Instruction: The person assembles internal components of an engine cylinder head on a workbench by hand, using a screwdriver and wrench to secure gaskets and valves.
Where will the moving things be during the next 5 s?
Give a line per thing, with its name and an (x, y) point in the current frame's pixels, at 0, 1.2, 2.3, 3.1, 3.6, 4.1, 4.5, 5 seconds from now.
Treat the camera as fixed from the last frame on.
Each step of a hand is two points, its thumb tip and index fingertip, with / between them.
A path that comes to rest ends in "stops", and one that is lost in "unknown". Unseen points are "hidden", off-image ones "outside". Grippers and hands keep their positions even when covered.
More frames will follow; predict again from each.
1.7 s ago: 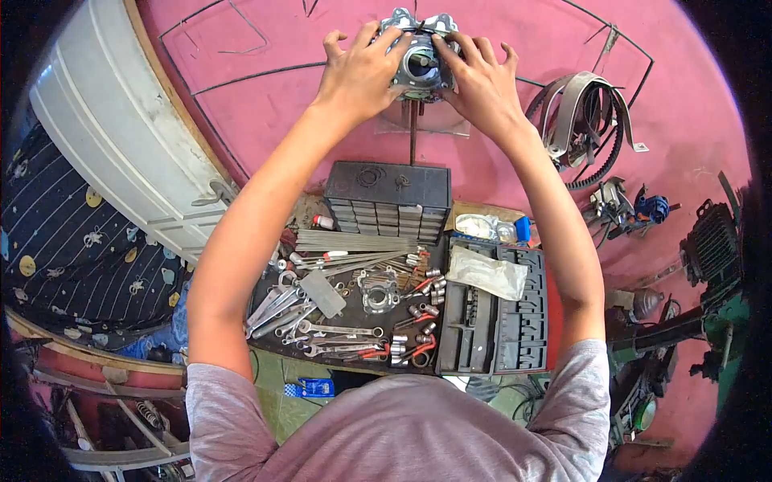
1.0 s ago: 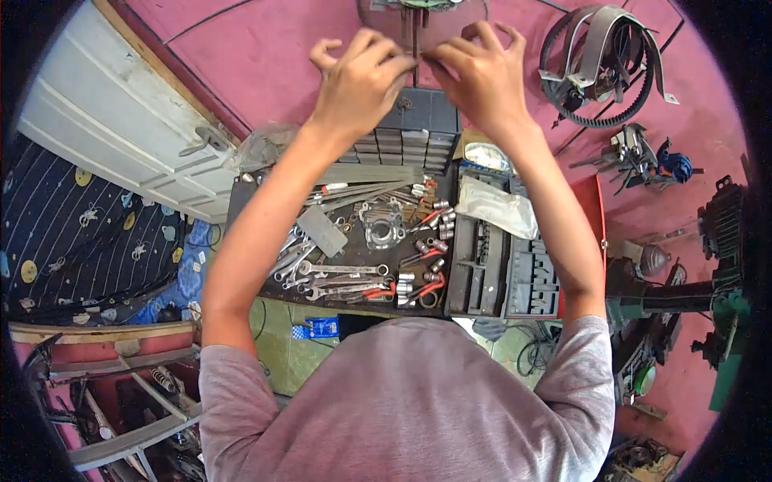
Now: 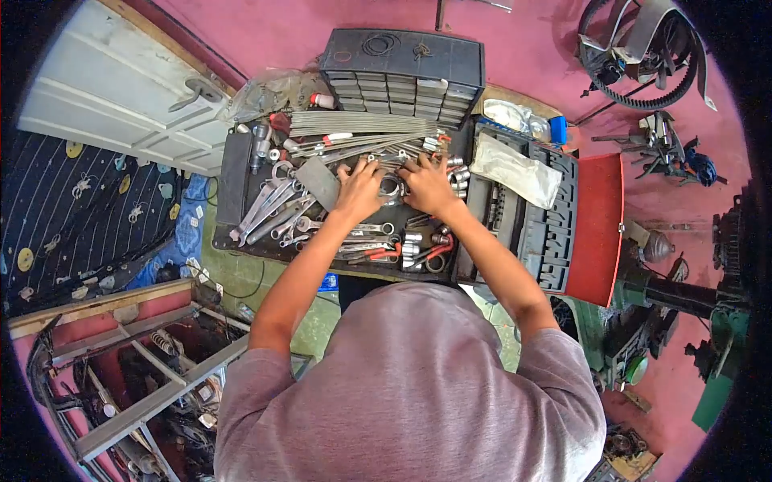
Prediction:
dark metal head gasket: (388, 187) (381, 184) (419, 139) outside hidden hidden outside outside
left hand: (385, 197)/(382, 173) (387, 212)/(380, 177) (395, 166)/(402, 126) (427, 7)/outside unknown
right hand: (407, 200)/(400, 173) (411, 204)/(401, 176) (438, 161)/(428, 122) (511, 14)/outside unknown

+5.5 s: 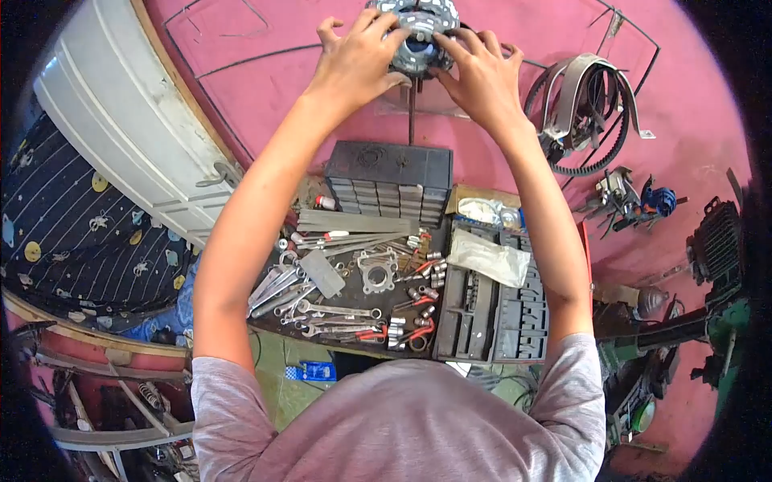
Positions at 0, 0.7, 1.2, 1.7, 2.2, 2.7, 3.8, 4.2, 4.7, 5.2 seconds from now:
silver cylinder gasket: (376, 274) (376, 274) (376, 274) (376, 273) (376, 272) (384, 263) (413, 132) (417, 47) (415, 36) (414, 37)
left hand: (397, 75)/(409, 32) (392, 216)/(392, 206) (372, 282)/(369, 262) (372, 296)/(369, 267) (372, 295)/(369, 265) (378, 285)/(376, 253) (394, 168)/(401, 119) (396, 87)/(406, 32) (394, 63)/(402, 10) (392, 62)/(402, 15)
right hand: (445, 71)/(437, 35) (408, 216)/(407, 207) (391, 282)/(386, 259) (394, 290)/(384, 264) (393, 290)/(388, 259) (400, 283)/(396, 252) (435, 169)/(432, 114) (445, 86)/(442, 29) (444, 61)/(435, 8) (440, 64)/(433, 16)

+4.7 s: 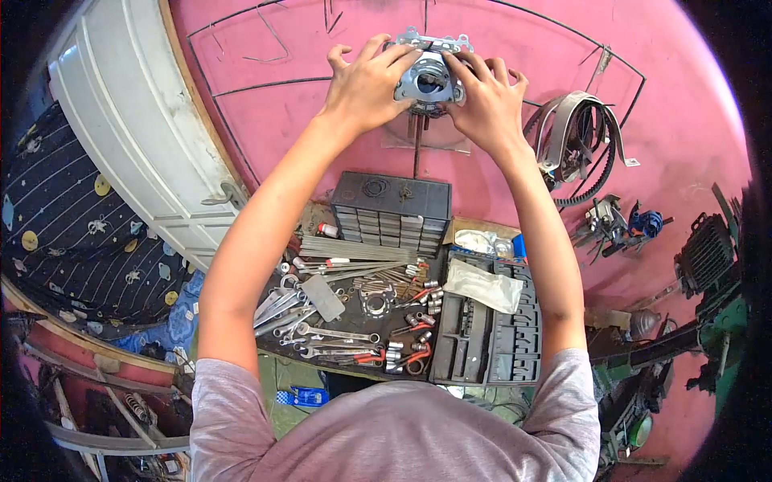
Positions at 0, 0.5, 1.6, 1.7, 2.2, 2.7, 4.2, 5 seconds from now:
dark metal head gasket: (376, 300) (376, 300) (376, 300) (376, 300) (376, 300) (375, 299) (379, 294) (409, 221)
left hand: (406, 101)/(418, 53) (404, 100)/(416, 57) (395, 123)/(403, 99) (389, 147)/(394, 138) (371, 257)/(375, 252) (373, 313)/(369, 291) (376, 314)/(375, 283) (395, 248)/(404, 213)
right hand: (450, 101)/(447, 53) (447, 104)/(443, 59) (440, 120)/(438, 101) (429, 143)/(426, 133) (389, 260)/(387, 254) (387, 310)/(384, 293) (398, 308)/(390, 281) (432, 246)/(422, 211)

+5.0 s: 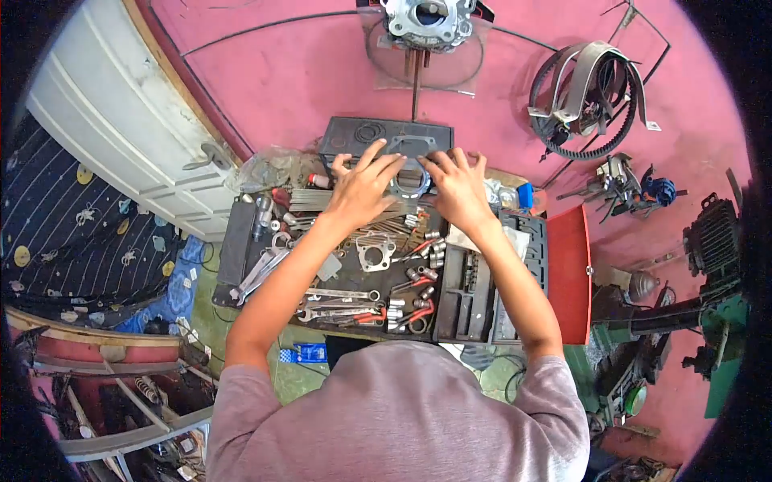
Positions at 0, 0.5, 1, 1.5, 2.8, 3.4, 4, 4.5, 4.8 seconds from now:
dark metal head gasket: (409, 171) (430, 99) (442, 6) (431, 7) (430, 17) hidden hidden hidden hidden
left hand: (393, 201)/(403, 161) (406, 136)/(421, 84) (414, 46)/outside (405, 43)/outside (405, 47)/outside (375, 201)/(378, 193) (372, 270)/(370, 243) stops
right hand: (434, 197)/(423, 158) (455, 131)/(445, 84) (474, 43)/outside (468, 39)/outside (459, 47)/(449, 4) (394, 203)/(393, 195) (388, 272)/(383, 245) stops

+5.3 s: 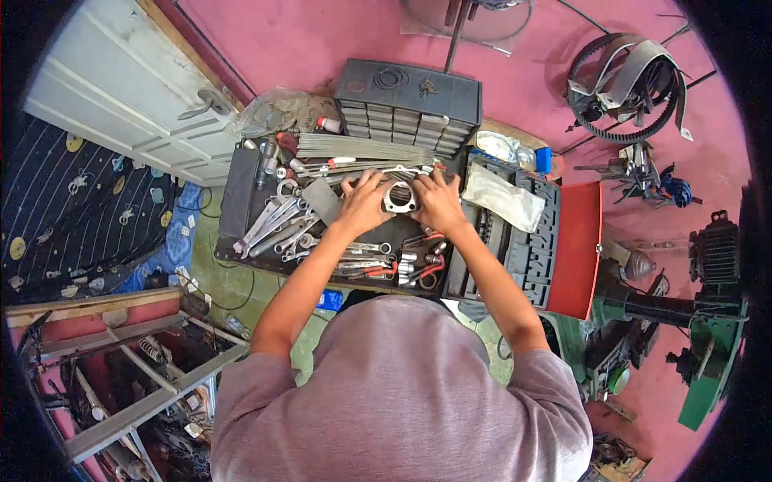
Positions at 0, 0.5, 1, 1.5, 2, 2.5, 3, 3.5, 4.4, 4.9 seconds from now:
silver cylinder gasket: (401, 193) (441, 119) outside outside outside outside hidden hidden hidden hidden
red-handled pliers: (378, 271) (378, 271) (378, 271) (378, 271) (378, 271) (378, 271) (378, 271) (378, 271) (372, 271) (395, 264)
left hand: (391, 218)/(394, 182) (417, 151)/(427, 104) (467, 31)/outside outside outside outside (440, 91)/(448, 78) (389, 237)/(392, 232) (360, 279)/(358, 274) (380, 276)/(377, 269)
right hand: (414, 216)/(412, 184) (454, 153)/(455, 104) (512, 45)/outside outside outside outside (483, 104)/(480, 74) (408, 238)/(407, 229) (392, 276)/(389, 265) (413, 268)/(414, 253)

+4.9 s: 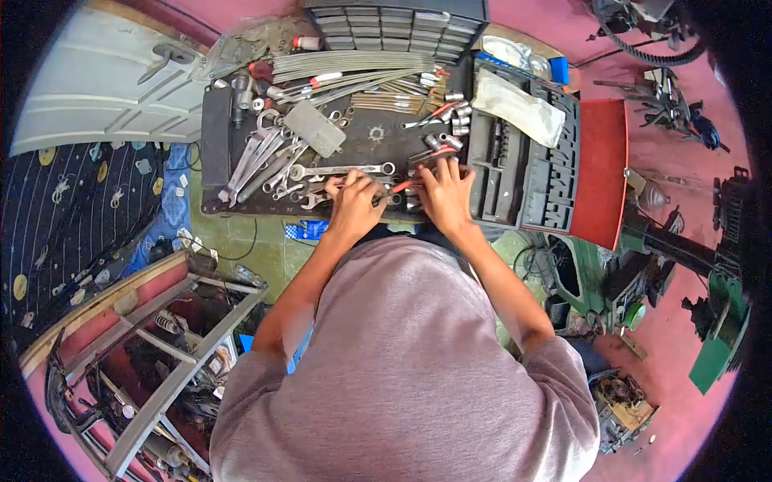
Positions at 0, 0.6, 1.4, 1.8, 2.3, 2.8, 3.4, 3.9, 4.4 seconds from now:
red-handled pliers: (402, 187) (504, 188) (555, 216) stops
slim screwdriver: hidden hidden hidden hidden hidden (378, 198) (365, 200) (366, 197) (424, 184)
left hand: (386, 202)/(381, 194) (485, 195)/(483, 189) (540, 216)/(540, 212) (539, 218)/(539, 215) (534, 217)/(536, 216) (470, 195)/(472, 190) (354, 210)/(357, 203) (350, 205)/(353, 201) (404, 192)/(408, 185)
right hand: (422, 189)/(422, 171) (516, 196)/(519, 186) (562, 228)/(567, 216) (561, 229)/(562, 220) (561, 230)/(563, 220) (481, 192)/(478, 180) (392, 205)/(377, 199) (391, 203)/(377, 196) (442, 201)/(433, 183)

